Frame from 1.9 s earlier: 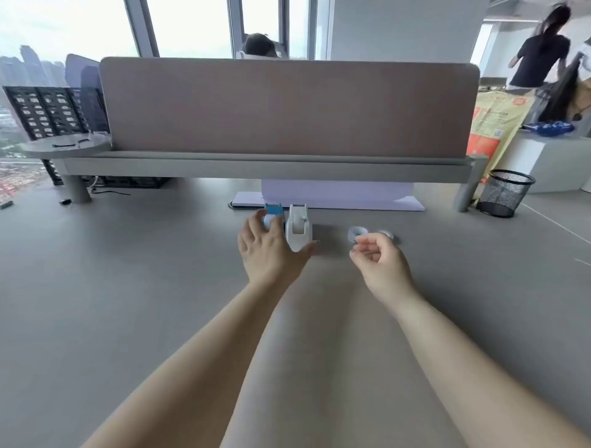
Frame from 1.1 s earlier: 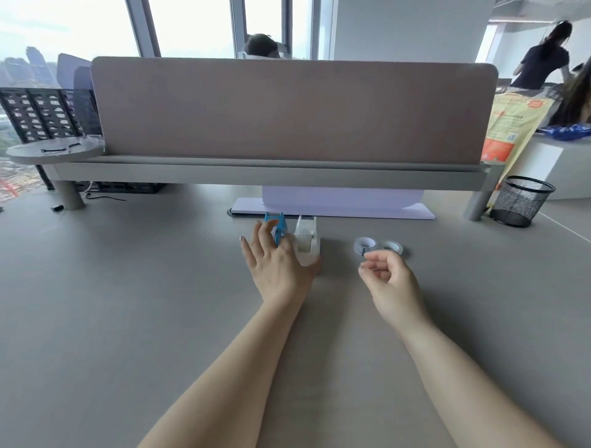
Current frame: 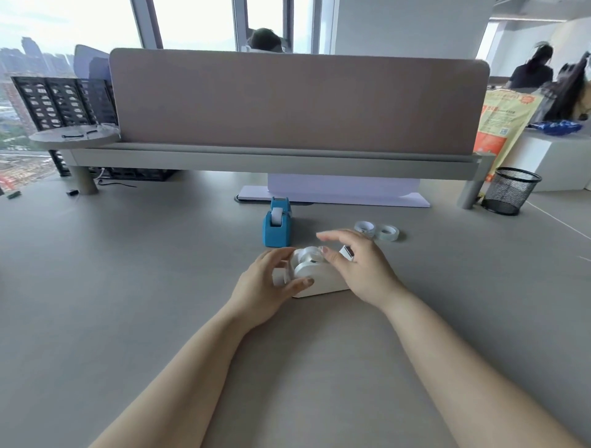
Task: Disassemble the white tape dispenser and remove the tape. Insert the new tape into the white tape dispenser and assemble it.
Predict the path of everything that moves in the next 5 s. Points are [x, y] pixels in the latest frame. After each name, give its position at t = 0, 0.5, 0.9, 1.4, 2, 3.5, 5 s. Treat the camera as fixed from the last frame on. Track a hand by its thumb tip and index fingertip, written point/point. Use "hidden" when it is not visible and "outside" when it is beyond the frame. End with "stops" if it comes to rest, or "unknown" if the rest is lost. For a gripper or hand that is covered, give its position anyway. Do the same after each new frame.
thin white tape roll: [309, 255] [319, 233] [337, 264] [327, 264] [349, 254] [345, 249] [424, 286]
white plastic spindle: hidden [320, 235] [336, 266] [325, 266] [312, 263] [337, 310] hidden
clear tape roll: [389, 233] [389, 233] [389, 233] [389, 233] [389, 233] [392, 234] [421, 245]
left hand: [311, 278]/[301, 251] [309, 273]/[297, 246] [322, 270]/[316, 263] [328, 273]/[318, 274] [313, 270]/[308, 271] [338, 244]/[342, 242] [394, 284]/[383, 275]
right hand: [321, 247]/[317, 234] [326, 225]/[321, 225] [343, 261]/[344, 258] [333, 271]/[335, 263] [353, 262]/[354, 258] [384, 236]/[385, 231] [424, 254]/[432, 250]

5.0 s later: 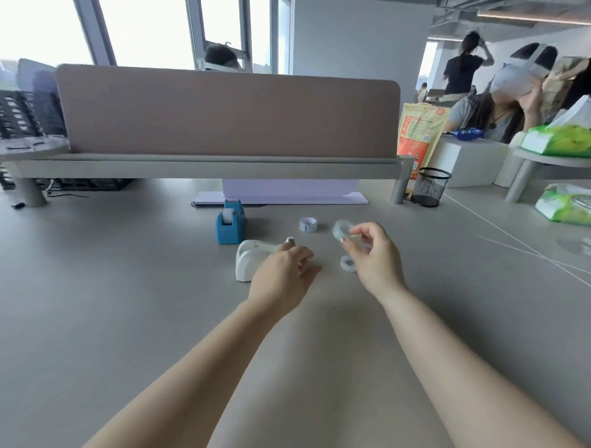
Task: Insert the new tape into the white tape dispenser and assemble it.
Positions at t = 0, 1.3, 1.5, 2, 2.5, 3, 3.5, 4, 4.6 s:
white plastic spindle: hidden [271, 263] [271, 262] [271, 262] [273, 264] [270, 269] [273, 273] [270, 277] [269, 277]
clear tape roll: [344, 231] [280, 259] [279, 260] [277, 261] [279, 266] [276, 269] [276, 273] [270, 273] [268, 274]
left hand: [321, 263]/[314, 258] [273, 273]/[272, 261] [271, 269]/[269, 261] [273, 266]/[269, 264] [269, 270]/[268, 263] [268, 270]/[266, 268] [276, 274]/[268, 268] [281, 283]/[272, 274] [281, 279]/[271, 275]
right hand: [345, 237]/[351, 234] [289, 259]/[278, 257] [289, 260]/[274, 258] [289, 260]/[273, 261] [284, 263]/[267, 263] [277, 274]/[266, 265] [282, 272]/[265, 276] [277, 273]/[269, 270] [277, 269]/[269, 266]

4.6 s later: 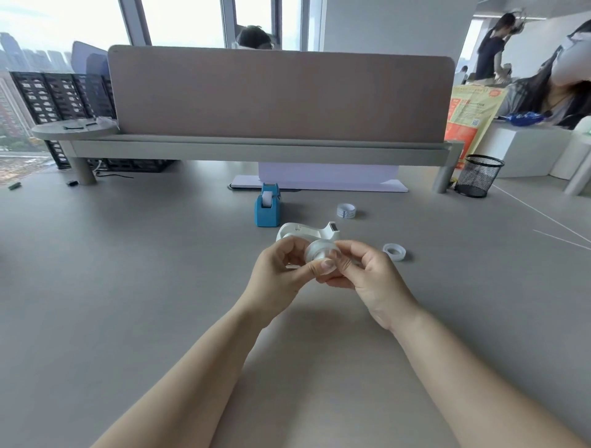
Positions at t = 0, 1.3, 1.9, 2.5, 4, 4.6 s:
white plastic spindle: [320, 258] [313, 253] [307, 216] [297, 226] [299, 229] hidden
clear tape roll: [321, 255] [315, 251] [308, 212] [297, 224] stops
left hand: [333, 261]/[320, 257] [327, 257]/[319, 251] [313, 220]/[304, 214] [288, 223]/[295, 213] [306, 240]/[298, 210] [303, 232]/[299, 213]
right hand: [329, 250]/[318, 247] [324, 253]/[322, 250] [316, 216]/[311, 205] [304, 224]/[301, 219] [315, 211]/[314, 218] [307, 211]/[308, 225]

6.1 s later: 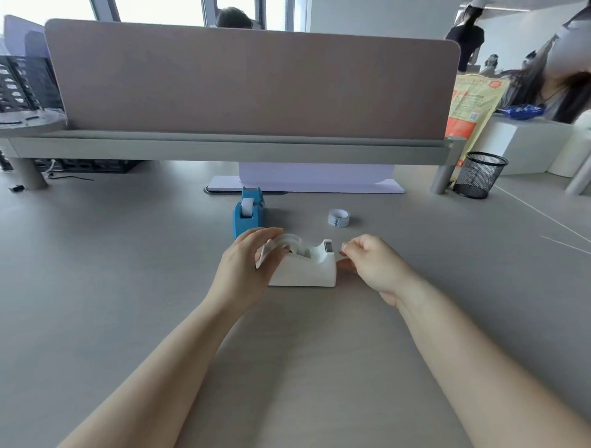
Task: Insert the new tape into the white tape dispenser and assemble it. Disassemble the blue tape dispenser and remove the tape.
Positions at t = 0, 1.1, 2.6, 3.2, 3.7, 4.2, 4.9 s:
white tape dispenser: [299, 265] [299, 265] [371, 233] [377, 235] stops
blue tape dispenser: [248, 214] [248, 214] [252, 211] [245, 230] [239, 295] stops
clear tape roll: [288, 244] [288, 244] [369, 215] stops
wide white tape roll: [247, 207] [247, 207] [250, 204] [237, 225] [219, 280] [217, 280] [212, 264]
left hand: [285, 244]/[285, 229] [276, 267]/[262, 233] [262, 217]/[210, 204] [250, 251]/[231, 232] [217, 317]/[225, 270] [224, 273]/[221, 247] [223, 247]/[231, 243]
right hand: [342, 243]/[346, 263] [345, 260]/[335, 230] [366, 209]/[368, 195] [299, 231]/[303, 218] [263, 294]/[267, 248] [258, 293]/[272, 257] [261, 291]/[272, 261]

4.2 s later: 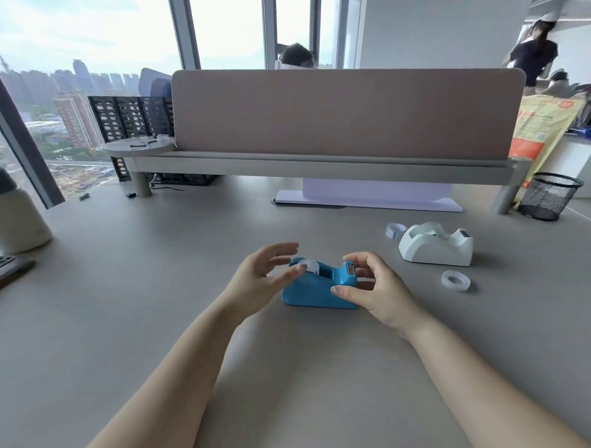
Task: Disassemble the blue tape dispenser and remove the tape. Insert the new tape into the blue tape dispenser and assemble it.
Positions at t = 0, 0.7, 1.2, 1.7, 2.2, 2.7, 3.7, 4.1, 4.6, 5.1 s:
blue tape dispenser: [319, 286] [320, 287] [325, 274] stops
wide white tape roll: [309, 267] [312, 252] [333, 266] [353, 283] [350, 282] [333, 285] [442, 343] [442, 343] [445, 331] [448, 277]
white plastic spindle: hidden [310, 255] [330, 269] [349, 286] [354, 290] [418, 421] [418, 421] [432, 430] [440, 370] [485, 307]
left hand: [307, 266]/[302, 246] [308, 245]/[314, 242] [326, 258]/[331, 256] [345, 285]/[347, 275] [334, 278]/[347, 272] [315, 277]/[324, 280] [369, 304]/[376, 306] [396, 317]/[396, 308] [433, 330]/[416, 300] [445, 276]/[426, 269]
right hand: [331, 286]/[342, 258] [333, 285]/[342, 261] [352, 260]/[348, 249] [357, 285]/[356, 279] [367, 277]/[351, 270] [359, 294]/[352, 290] [463, 405]/[444, 373] outside/[440, 437] [467, 409]/[458, 384] [500, 309]/[500, 304]

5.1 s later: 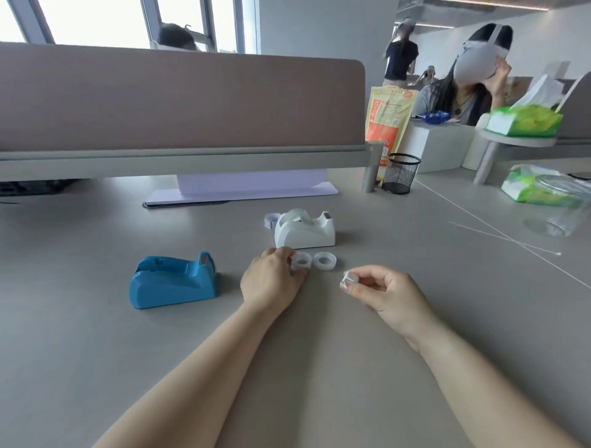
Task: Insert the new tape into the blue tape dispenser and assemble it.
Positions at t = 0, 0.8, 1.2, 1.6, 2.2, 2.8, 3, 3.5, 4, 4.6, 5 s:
wide white tape roll: [301, 261] [285, 264] stops
white plastic spindle: [350, 280] [214, 271] [218, 233] [211, 233] [200, 258] [202, 269] [207, 271] hidden hidden hidden hidden
tape roll with printed label: [272, 221] [272, 221] [259, 228] [243, 237] [204, 259] [190, 272] [190, 274] [187, 271] [178, 275] [182, 279] [183, 281]
left hand: [306, 259]/[293, 255] [195, 291]/[190, 262] [201, 239]/[192, 223] [195, 233]/[187, 220] [172, 276]/[169, 254] [177, 282]/[171, 267] [177, 286]/[178, 269] [196, 289]/[186, 253] [182, 283]/[173, 262] [184, 285]/[178, 265] [182, 286]/[180, 267]
right hand: [342, 283]/[343, 278] [194, 271]/[193, 272] [238, 209]/[239, 212] [277, 223]/[272, 217] [206, 261]/[199, 262] [191, 275]/[192, 252] [191, 277]/[188, 256] [187, 271]/[194, 263] [199, 269]/[194, 267] [205, 268]/[193, 277] [199, 266]/[192, 262]

